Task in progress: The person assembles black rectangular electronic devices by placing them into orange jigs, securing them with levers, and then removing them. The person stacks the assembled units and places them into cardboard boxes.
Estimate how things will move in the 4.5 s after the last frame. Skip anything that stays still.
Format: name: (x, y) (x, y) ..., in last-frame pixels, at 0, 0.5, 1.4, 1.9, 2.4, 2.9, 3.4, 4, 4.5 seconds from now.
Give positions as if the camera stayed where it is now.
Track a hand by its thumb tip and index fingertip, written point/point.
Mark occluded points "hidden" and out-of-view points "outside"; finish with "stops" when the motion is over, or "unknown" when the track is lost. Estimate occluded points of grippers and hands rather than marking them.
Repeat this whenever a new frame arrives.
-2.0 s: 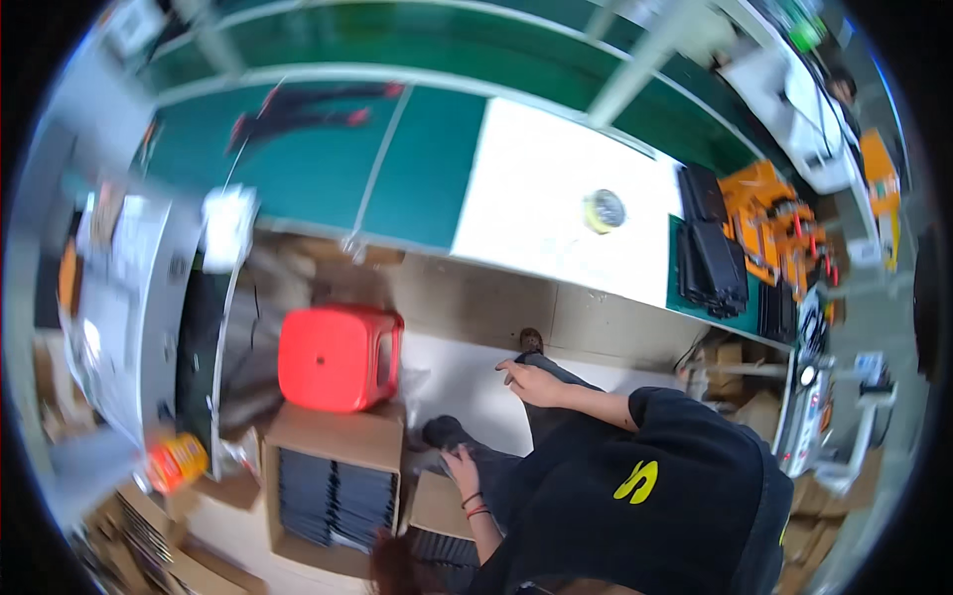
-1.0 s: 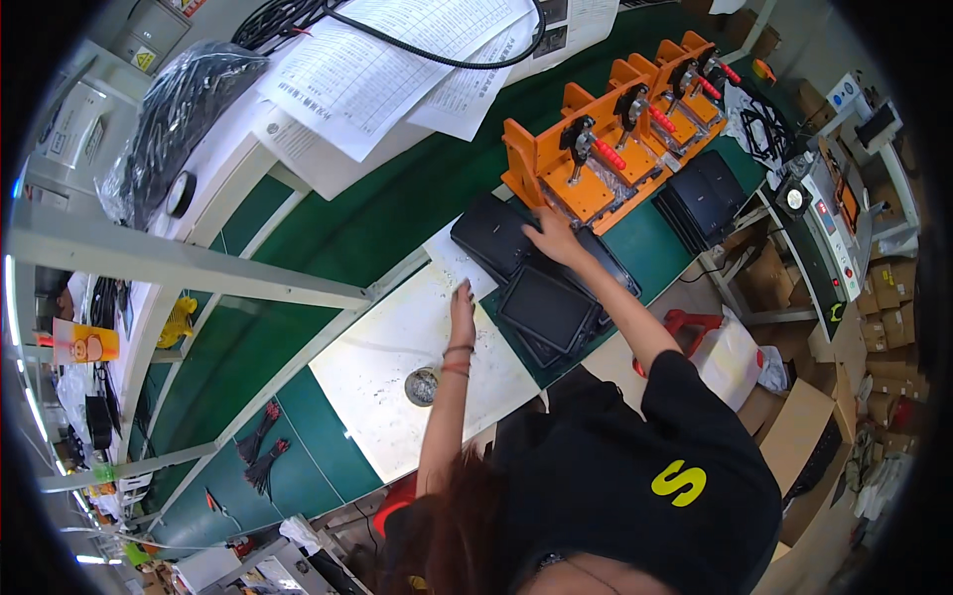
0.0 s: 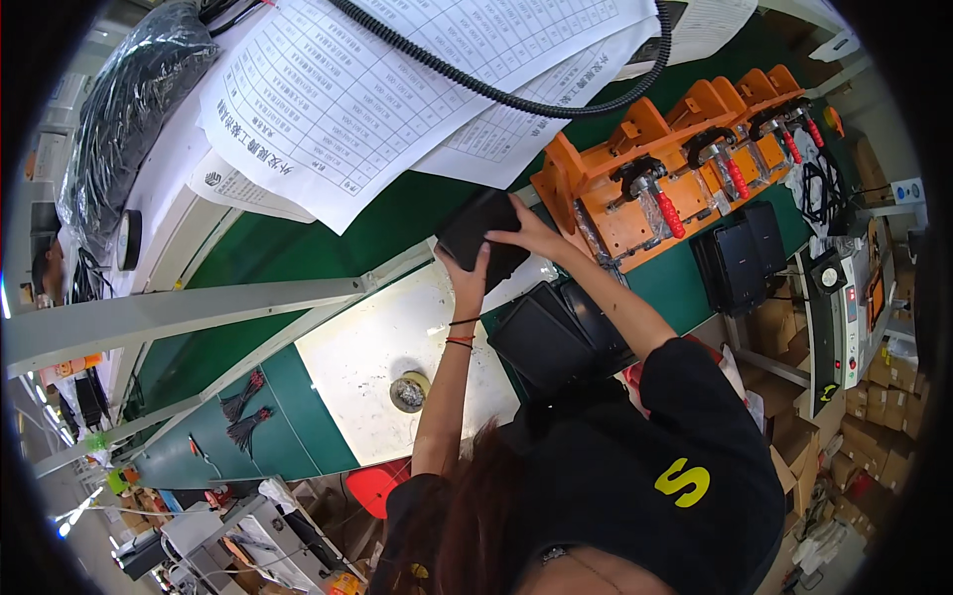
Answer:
stack of black rectangular devices: (484, 238) (502, 253) (454, 288) (490, 444) (497, 588) outside outside outside (474, 572)
left hand: (485, 246)/(448, 235) (519, 282)/(481, 247) (435, 310)/(456, 284) (486, 442)/(505, 404) (484, 567)/(488, 537) (478, 574)/(472, 549) (454, 587)/(442, 570) (462, 593)/(465, 583) (469, 576)/(478, 570)
right hand: (488, 240)/(499, 192) (518, 279)/(525, 217) (445, 309)/(435, 252) (505, 484)/(495, 433) outside outside outside outside/(431, 590) (480, 570)/(468, 556)

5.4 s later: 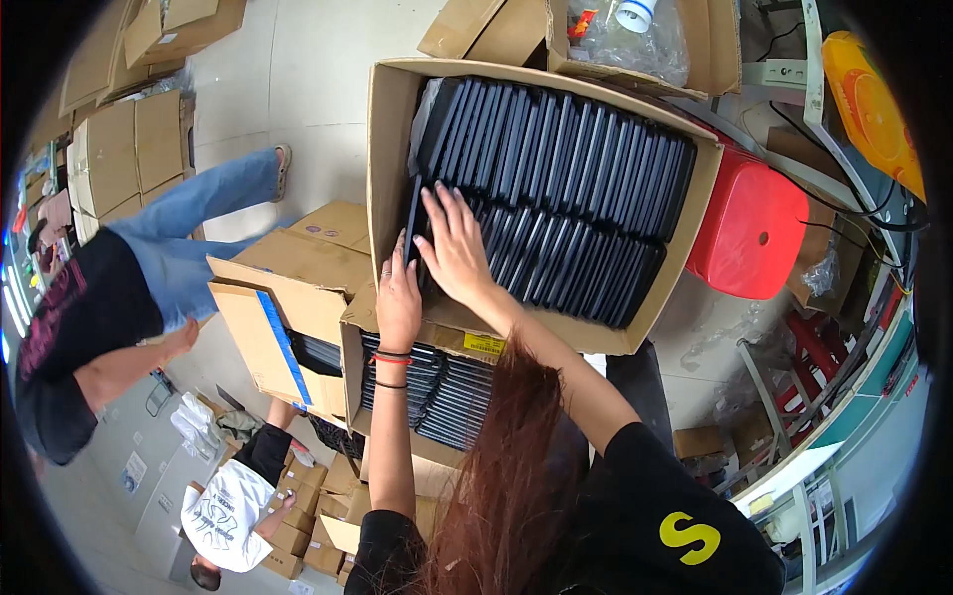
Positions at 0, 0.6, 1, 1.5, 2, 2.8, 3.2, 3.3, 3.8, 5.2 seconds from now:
stack of black rectangular devices: (433, 235) (429, 216) (428, 222) (429, 228) (424, 246) (433, 231) (427, 234) (424, 231) (425, 232) (423, 266)
left hand: (412, 263)/(399, 238) (420, 202)/(406, 168) (432, 255)/(412, 228) (429, 263)/(406, 234) (438, 280)/(402, 267) (433, 276)/(413, 249) (414, 271)/(398, 248) (410, 270)/(396, 249) (408, 270)/(392, 248) (500, 365)/(512, 358)
right hand: (423, 237)/(432, 190) (414, 179)/(441, 123) (448, 186)/(437, 157) (444, 239)/(442, 207) (447, 223)/(432, 218) (441, 129)/(425, 118) (452, 234)/(439, 217) (446, 238)/(433, 223) (437, 238)/(434, 232) (566, 339)/(566, 322)

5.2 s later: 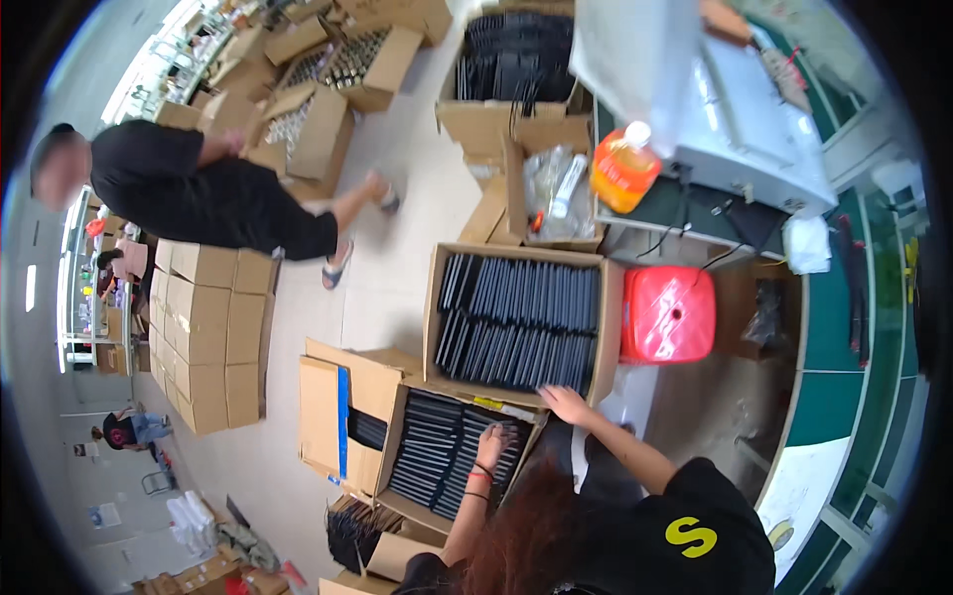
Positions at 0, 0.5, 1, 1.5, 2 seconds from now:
left hand: (497, 422)/(507, 422) (589, 393)/(583, 396) (706, 452)/(688, 450) (758, 583)/(759, 575) outside/(725, 590)
right hand: (539, 392)/(539, 384) (640, 544)/(646, 532) outside outside outside/(674, 593)

